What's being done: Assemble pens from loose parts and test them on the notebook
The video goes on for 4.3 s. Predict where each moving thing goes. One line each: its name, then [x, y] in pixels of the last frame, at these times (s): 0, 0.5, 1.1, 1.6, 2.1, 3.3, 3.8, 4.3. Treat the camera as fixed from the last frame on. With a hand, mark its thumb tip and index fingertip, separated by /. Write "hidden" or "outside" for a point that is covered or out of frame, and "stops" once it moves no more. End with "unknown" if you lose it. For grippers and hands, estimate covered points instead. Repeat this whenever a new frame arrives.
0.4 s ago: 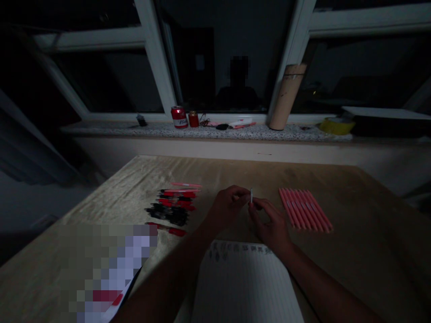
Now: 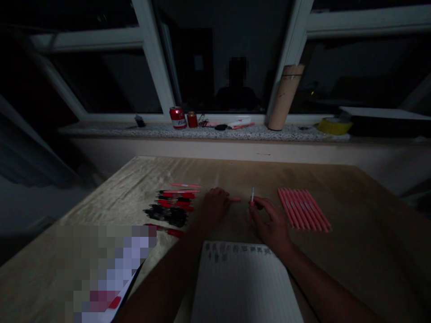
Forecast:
short pink pen barrel section: [234, 199] [236, 182] [238, 186] [237, 188] [238, 190] [243, 192] [244, 194] [245, 191]
left hand: [230, 200]/[228, 198] [231, 180]/[230, 180] [234, 181]/[231, 183] [236, 181]/[231, 184] [239, 184]/[235, 188] [245, 193]/[245, 186] [248, 198]/[245, 196] [248, 194]/[247, 190]

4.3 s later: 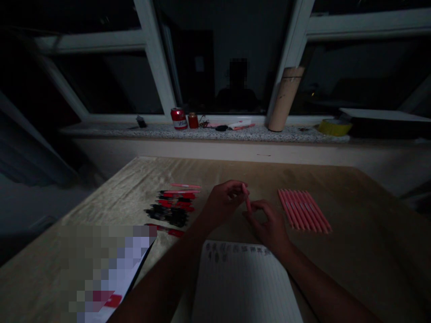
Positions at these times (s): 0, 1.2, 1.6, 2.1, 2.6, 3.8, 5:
left hand: [248, 195]/[247, 190] [253, 199]/[249, 191] [253, 200]/[248, 191] [249, 194]/[248, 196] [248, 192]/[249, 196] [239, 186]/[240, 188] [242, 206]/[240, 204]
right hand: [248, 213]/[250, 207] [252, 213]/[247, 207] [251, 213]/[247, 206] [252, 213]/[248, 207] [251, 212]/[248, 204] [264, 202]/[255, 207] [275, 196]/[268, 200]

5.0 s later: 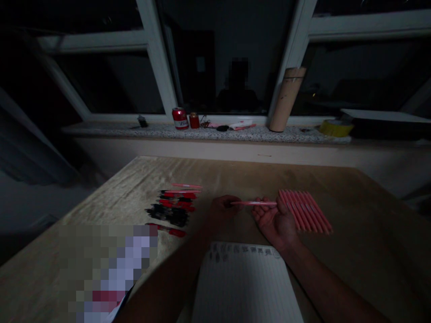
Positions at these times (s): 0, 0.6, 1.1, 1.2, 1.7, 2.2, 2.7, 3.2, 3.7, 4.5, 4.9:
pink pen with white refill: [255, 204] [255, 204] [255, 204] [255, 204] [255, 204] [251, 205] [265, 231] [260, 245] stops
left hand: [243, 206]/[241, 204] [243, 206]/[241, 205] [244, 207]/[242, 205] [244, 207]/[242, 205] [243, 207]/[241, 205] [245, 209]/[242, 206] [241, 203]/[240, 210] [244, 209]/[242, 213] stops
right hand: [276, 197]/[269, 201] [278, 196]/[270, 201] [279, 196]/[271, 201] [279, 196]/[271, 202] [280, 195]/[272, 202] [268, 197]/[260, 201] [241, 234]/[249, 238] [236, 246]/[249, 253] stops

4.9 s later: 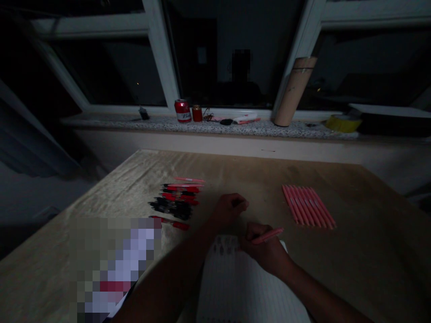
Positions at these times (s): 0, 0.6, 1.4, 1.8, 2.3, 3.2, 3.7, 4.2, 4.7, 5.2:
pink pen with white refill: [263, 238] [263, 239] [263, 237] [264, 235] [265, 236] [266, 235] [269, 232] [279, 213] [271, 205] [269, 205]
left hand: [248, 204]/[246, 207] [248, 205]/[246, 207] [248, 205]/[247, 208] [248, 205]/[247, 207] [248, 205]/[247, 208] [248, 205]/[247, 208] [248, 205]/[246, 208] [256, 216]/[255, 215] [253, 212]/[251, 211] [247, 204]/[248, 205]
right hand: [242, 240]/[254, 248] [243, 242]/[254, 249] [244, 241]/[255, 248] [245, 241]/[256, 248] [246, 241]/[256, 246] [247, 241]/[257, 245] [248, 238]/[260, 242] [263, 208]/[264, 214] [297, 195]/[274, 202] [298, 198]/[282, 201]

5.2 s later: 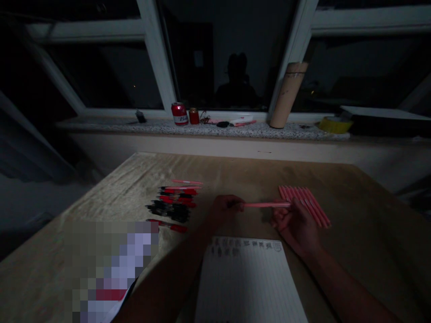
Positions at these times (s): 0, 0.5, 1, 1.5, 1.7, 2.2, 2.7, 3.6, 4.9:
pink pen with white refill: [265, 205] [254, 203] [273, 206] [326, 199] [326, 200] [321, 201] [318, 202] [315, 204] [319, 203]
left hand: [245, 206]/[245, 206] [236, 192]/[235, 198] [261, 181]/[256, 191] [317, 178]/[311, 182] [317, 179]/[310, 184] [311, 182]/[306, 184] [307, 183]/[302, 185] [309, 183]/[306, 184] [309, 180]/[312, 182]
right hand: [293, 199]/[278, 202] [274, 213]/[267, 210] [292, 232]/[288, 234] [341, 221]/[334, 226] [341, 221]/[334, 225] [337, 219]/[332, 225] [334, 221]/[329, 225] unknown

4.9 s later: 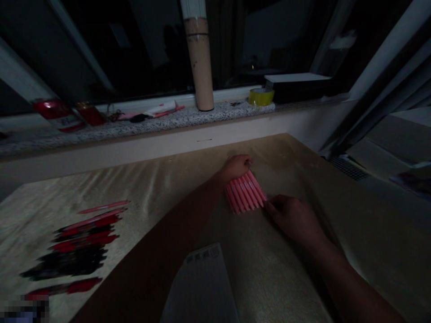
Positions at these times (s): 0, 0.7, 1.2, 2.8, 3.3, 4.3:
pink pen with white refill: [258, 186] [271, 158] [263, 176] [258, 186] stops
left hand: [248, 164]/[252, 165] [279, 149]/[282, 152] [259, 156]/[259, 160] [251, 169]/[249, 171] stops
right hand: [268, 203]/[267, 208] [284, 187]/[282, 187] [270, 195]/[268, 198] unknown

